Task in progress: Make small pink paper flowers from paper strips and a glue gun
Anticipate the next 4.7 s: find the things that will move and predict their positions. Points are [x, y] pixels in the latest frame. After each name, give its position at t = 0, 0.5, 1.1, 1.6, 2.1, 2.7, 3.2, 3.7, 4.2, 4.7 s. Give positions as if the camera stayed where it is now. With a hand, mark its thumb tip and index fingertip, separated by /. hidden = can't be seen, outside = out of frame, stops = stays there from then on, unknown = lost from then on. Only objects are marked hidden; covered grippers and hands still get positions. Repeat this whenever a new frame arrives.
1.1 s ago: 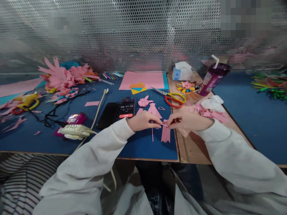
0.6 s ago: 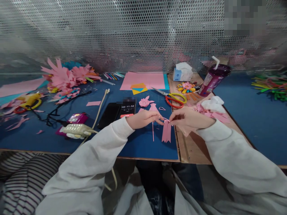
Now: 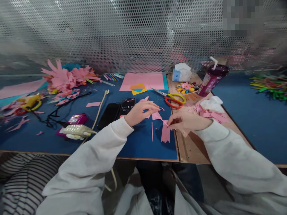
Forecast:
thin pink paper strip: [166, 123] [164, 126] [163, 121] [162, 114] [163, 117] [162, 114] [93, 94] [148, 113] [165, 114] [163, 117]
left hand: [157, 111]/[160, 112] [160, 127]/[162, 127] [160, 124]/[160, 123] [162, 115]/[160, 114] [163, 117]/[160, 115] [162, 116]/[160, 114] [99, 98]/[90, 86] [150, 115]/[139, 100] [166, 115]/[156, 95] [165, 118]/[151, 96]
right hand: [168, 128]/[167, 128] [168, 129]/[166, 129] [165, 124]/[165, 124] [164, 114]/[166, 116] [164, 114]/[165, 115] [163, 114]/[164, 115] [165, 113]/[165, 115] [161, 118]/[160, 118] [168, 109]/[166, 109] [164, 116]/[164, 116]

